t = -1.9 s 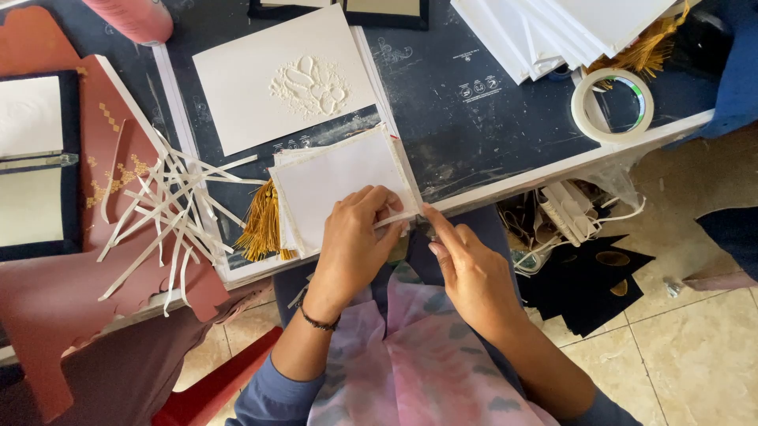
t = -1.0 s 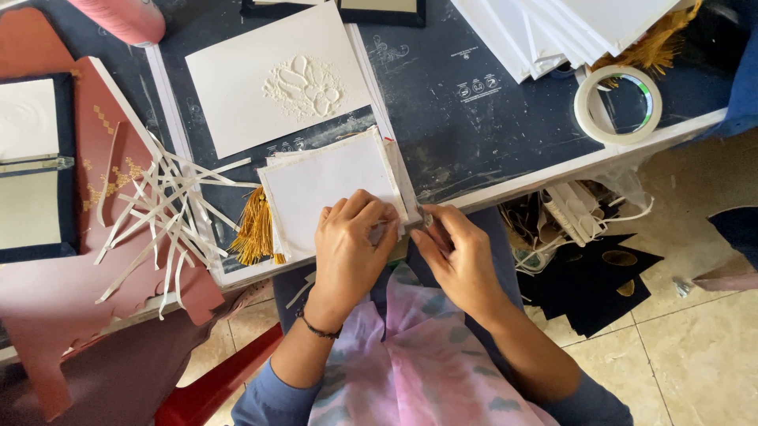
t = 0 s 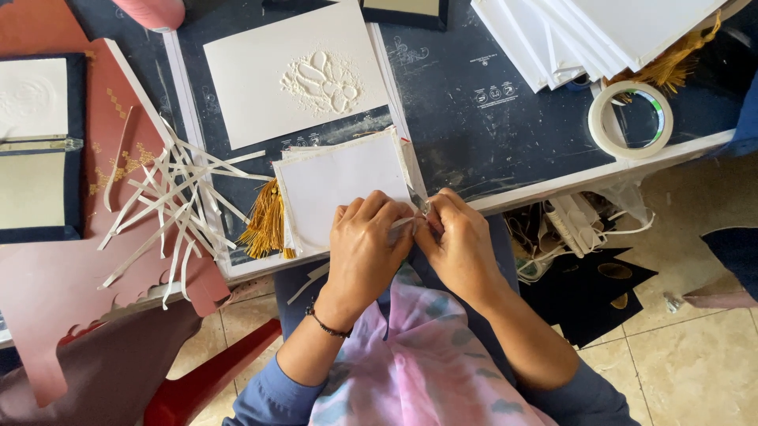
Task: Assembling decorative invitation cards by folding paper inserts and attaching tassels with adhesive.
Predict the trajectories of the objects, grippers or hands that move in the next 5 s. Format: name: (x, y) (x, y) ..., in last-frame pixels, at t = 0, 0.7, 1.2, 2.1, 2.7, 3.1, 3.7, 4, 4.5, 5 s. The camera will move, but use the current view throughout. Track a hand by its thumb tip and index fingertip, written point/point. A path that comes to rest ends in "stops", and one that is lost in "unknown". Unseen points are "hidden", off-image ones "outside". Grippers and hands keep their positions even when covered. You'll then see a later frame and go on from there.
white card insert with gold tassel: (342, 191) (344, 190) (344, 191) (346, 192) (346, 189) (339, 192) (336, 193) (337, 194) (336, 193) (321, 198)
pink craft knife: (430, 214) (434, 214) (430, 214) (455, 220) (463, 209) (435, 220) (434, 223) (434, 221) (435, 222) (448, 220)
thin white tape backing strip: (403, 221) (403, 222) (404, 223) (404, 221) hidden hidden hidden hidden hidden (265, 276)
left hand: (410, 225)/(407, 218) (409, 226)/(408, 219) (409, 228)/(408, 222) (408, 231)/(409, 220) (412, 228)/(413, 232) (394, 232)/(396, 234) (403, 230)/(402, 235) (402, 229)/(401, 232) (393, 227)/(392, 233) (324, 303)/(326, 309)
right hand: (418, 221)/(433, 230) (421, 220)/(423, 227) (420, 221)/(422, 227) (430, 224)/(433, 220) (443, 218)/(442, 207) (411, 226)/(420, 227) (440, 227)/(437, 219) (441, 225)/(435, 217) (444, 225)/(439, 219) (464, 226)/(448, 219)

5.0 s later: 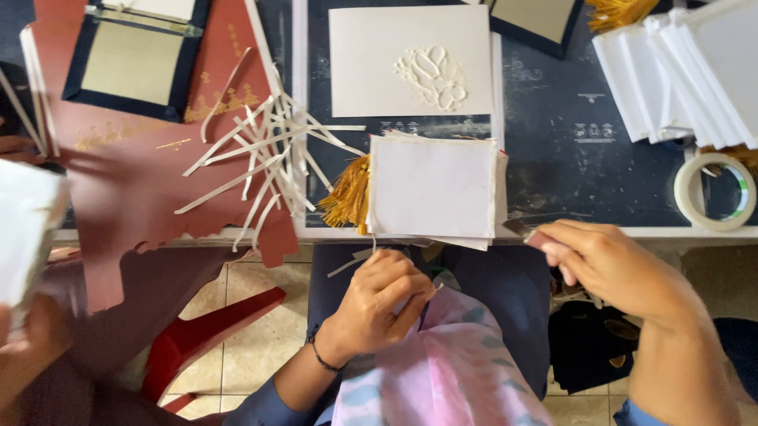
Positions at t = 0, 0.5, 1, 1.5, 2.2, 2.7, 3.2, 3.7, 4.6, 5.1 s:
white card insert with gold tassel: (432, 187) (432, 187) (432, 187) (432, 187) (450, 194) (450, 182) (452, 180) (450, 179) stops
pink craft knife: (540, 240) (406, 233) (400, 232) (404, 232) (467, 235) (576, 170) (586, 182) stops
thin white tape backing strip: (374, 245) (362, 257) (356, 256) (177, 241) hidden hidden hidden hidden hidden hidden
left hand: (427, 286)/(426, 292) (368, 325)/(368, 323) (329, 307)/(328, 307) (186, 247)/(171, 250) (406, 279)/(380, 191) (400, 229)/(396, 214) (383, 199)/(379, 192) (376, 196)/(378, 195) (365, 201)/(392, 195) (371, 202)/(393, 195)
right hand: (550, 250)/(531, 239) (426, 239)/(402, 217) (437, 241)/(396, 218) (417, 236)/(397, 223) (454, 250)/(442, 227) (571, 183)/(584, 164) (459, 121)/(481, 89) (433, 110)/(456, 86) (417, 245)/(391, 213) (426, 254)/(394, 234)

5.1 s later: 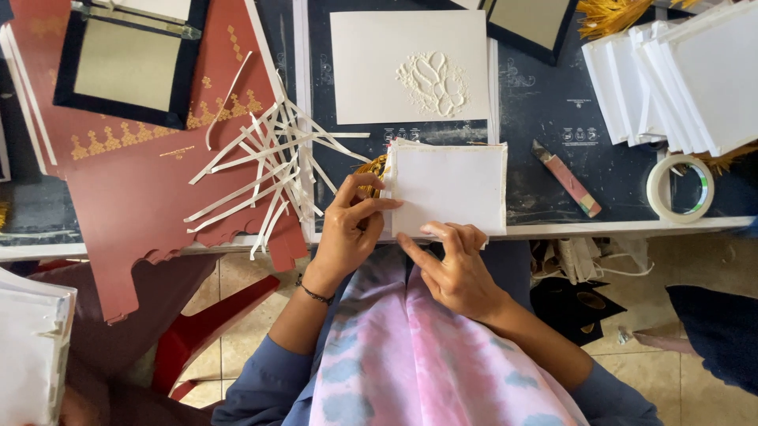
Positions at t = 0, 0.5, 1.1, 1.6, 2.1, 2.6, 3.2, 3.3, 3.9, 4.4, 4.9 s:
left hand: (376, 210)/(398, 204) (395, 211)/(399, 205) stops
right hand: (428, 255)/(399, 239) (486, 241)/(467, 217) (428, 111)/(437, 82) (437, 239)/(423, 206) (456, 262)/(448, 232) (464, 255)/(462, 225) (449, 119)/(449, 85) (446, 115)/(446, 89) (532, 257)/(510, 228) (520, 252)/(501, 228) (479, 255)/(467, 230)

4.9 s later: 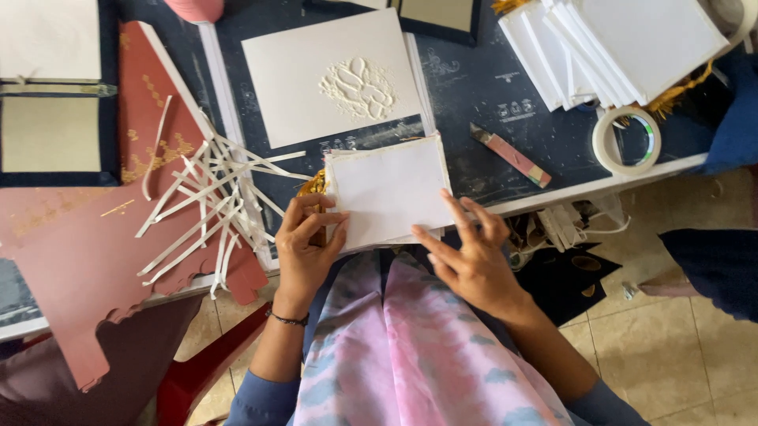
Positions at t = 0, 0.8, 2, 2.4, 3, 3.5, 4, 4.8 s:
right hand: (432, 251)/(412, 230) (372, 133)/(377, 103) (404, 265)/(399, 228) (446, 230)/(449, 180) (369, 132)/(373, 104) (452, 254)/(445, 218) (417, 265)/(422, 226) (526, 177)/(537, 152)

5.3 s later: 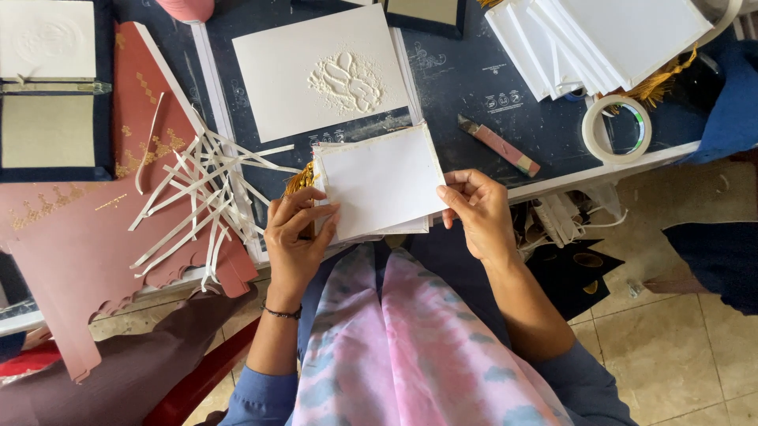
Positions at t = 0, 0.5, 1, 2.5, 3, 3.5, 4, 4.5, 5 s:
white card insert with gold tassel: (380, 182) (397, 169) (440, 138) (367, 175) stops
pink craft knife: (500, 146) (500, 146) hidden (508, 154) (366, 247) (356, 245) stops
left hand: (337, 214)/(336, 204) (317, 211)/(321, 198) (289, 208)/(262, 174) (292, 187)/(285, 180) (327, 238)/(326, 232) stops
right hand: (438, 190)/(440, 179) (452, 180)/(446, 166) (516, 152)/(523, 147) (503, 163)/(504, 136) (368, 254)/(348, 230) (366, 256)/(338, 226) stops

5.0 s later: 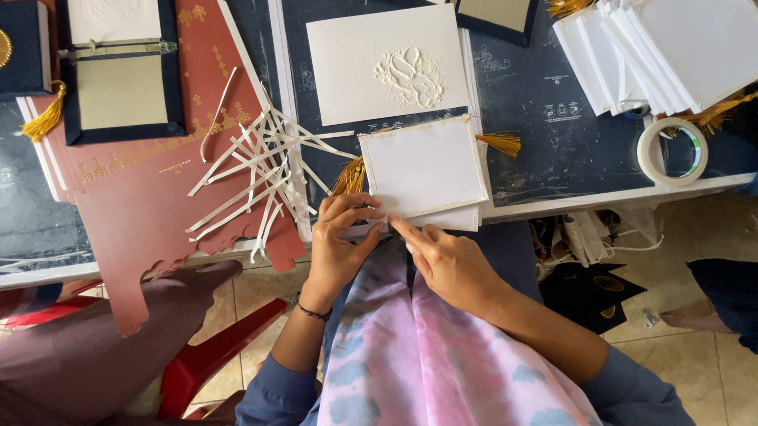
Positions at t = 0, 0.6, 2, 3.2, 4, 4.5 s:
pink craft knife: (403, 234) (403, 233) (455, 215) (399, 233) stops
roll of white tape: (673, 151) (673, 151) (134, 167) (153, 186) stops
left hand: (383, 225)/(384, 217) (385, 226)/(385, 215) (132, 199)/(132, 171) (378, 222)/(384, 215) (383, 226)/(383, 216) (385, 227)/(381, 219)
right hand: (416, 246)/(391, 215) (411, 242)/(384, 213) (459, 228)/(445, 200) (410, 245)/(387, 214) (411, 241)/(387, 220) (417, 245)/(392, 216)

